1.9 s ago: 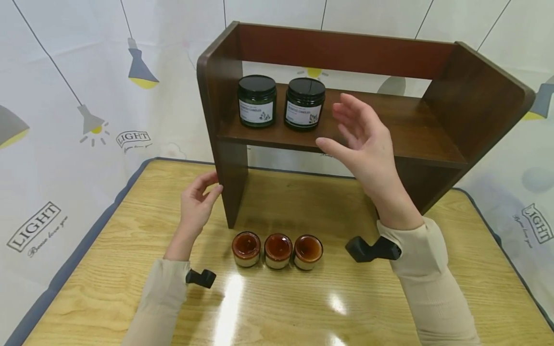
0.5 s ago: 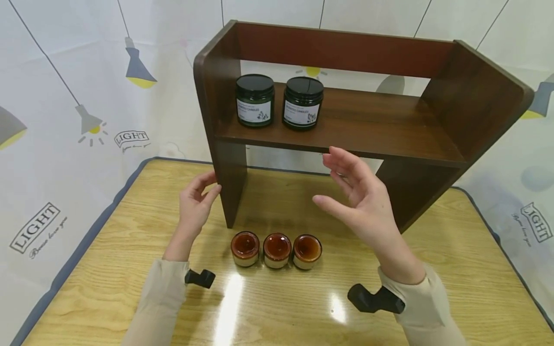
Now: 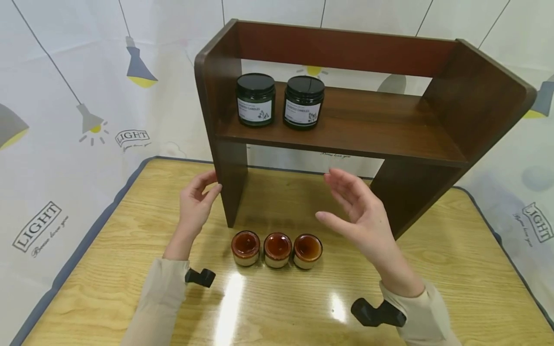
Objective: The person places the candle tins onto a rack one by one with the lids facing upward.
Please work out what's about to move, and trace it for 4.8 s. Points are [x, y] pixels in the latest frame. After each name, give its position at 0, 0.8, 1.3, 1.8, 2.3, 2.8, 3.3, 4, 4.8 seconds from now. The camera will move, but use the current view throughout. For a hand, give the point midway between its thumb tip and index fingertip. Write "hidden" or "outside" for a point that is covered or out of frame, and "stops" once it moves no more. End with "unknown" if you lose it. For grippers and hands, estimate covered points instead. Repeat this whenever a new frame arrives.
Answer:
right hand: [323, 193] [322, 215] [320, 226] [319, 231] [317, 234] [316, 237] [314, 241] [309, 247] [304, 248]

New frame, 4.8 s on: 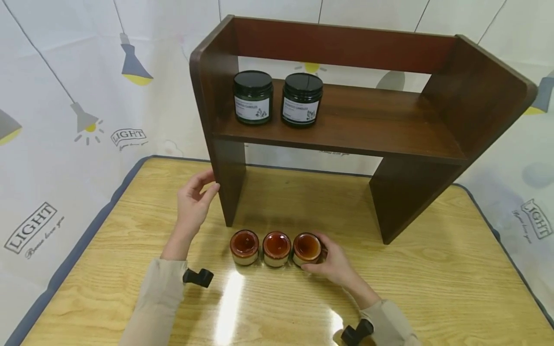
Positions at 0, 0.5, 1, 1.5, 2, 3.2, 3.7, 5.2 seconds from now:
amber candle jar with black lid: [306, 250] [315, 247] [321, 243] [322, 242] [325, 239] [337, 222] [347, 212] [373, 183]
right hand: [303, 247] [311, 243] [315, 240] [315, 239] [319, 236] [331, 221] [339, 211] [364, 184]

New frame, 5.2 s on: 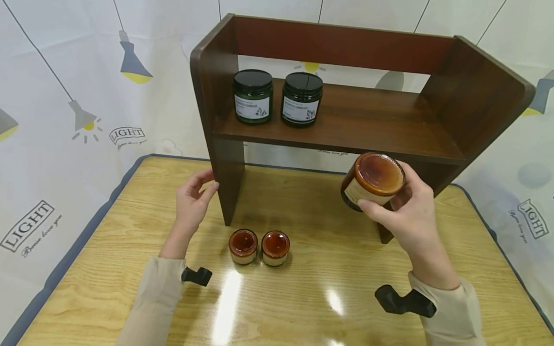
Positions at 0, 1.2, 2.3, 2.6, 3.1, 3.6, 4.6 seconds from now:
amber candle jar with black lid: [373, 182] [386, 159] [388, 123] [384, 118] [370, 110] [357, 106] [348, 105]
right hand: [363, 183] [374, 158] [385, 125] [379, 115] [364, 104] [353, 102] [345, 99]

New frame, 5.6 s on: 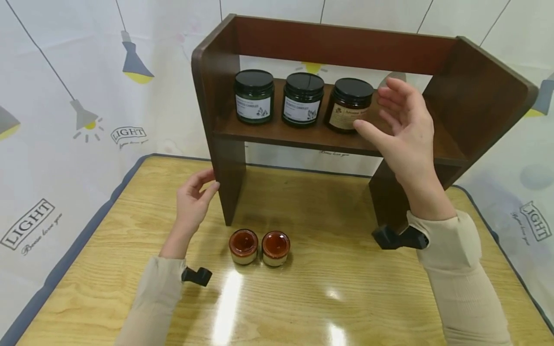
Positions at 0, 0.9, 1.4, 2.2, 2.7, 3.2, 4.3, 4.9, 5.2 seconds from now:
right hand: [366, 106] [363, 133] [356, 152] [343, 174] [333, 186] [320, 200] [301, 222] [294, 229] [290, 233]

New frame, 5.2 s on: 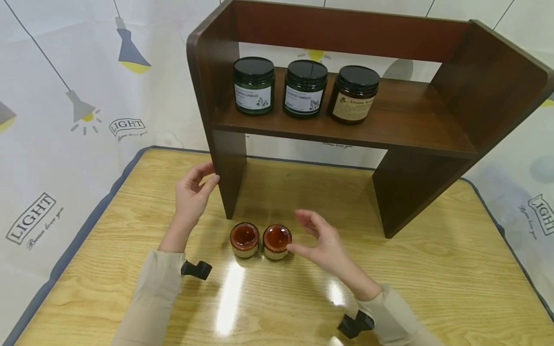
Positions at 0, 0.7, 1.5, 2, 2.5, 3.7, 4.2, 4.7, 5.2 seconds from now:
amber candle jar with black lid: [277, 242] [277, 242] [277, 242] [278, 242] [278, 243] [302, 235] [311, 230] [318, 225] [325, 220]
right hand: [292, 227] [284, 234] [278, 238] [276, 239] [276, 241] [298, 233] [307, 227] [312, 222] [319, 218]

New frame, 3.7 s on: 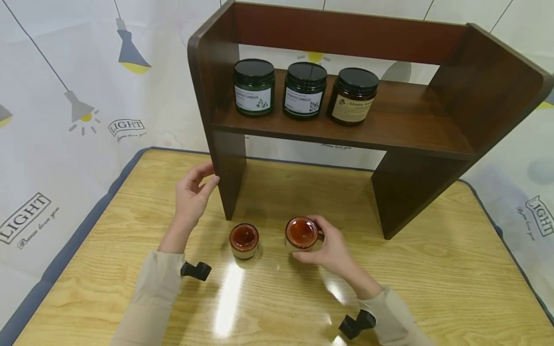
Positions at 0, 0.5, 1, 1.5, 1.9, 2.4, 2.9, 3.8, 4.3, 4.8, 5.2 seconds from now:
amber candle jar with black lid: [301, 235] [310, 230] [317, 226] [324, 221] [332, 218] [347, 212] [363, 206] [413, 187] [432, 173] [447, 153] [443, 137]
right hand: [298, 234] [306, 228] [312, 223] [318, 219] [324, 216] [339, 210] [353, 204] [399, 184] [425, 170] [452, 147] [443, 130]

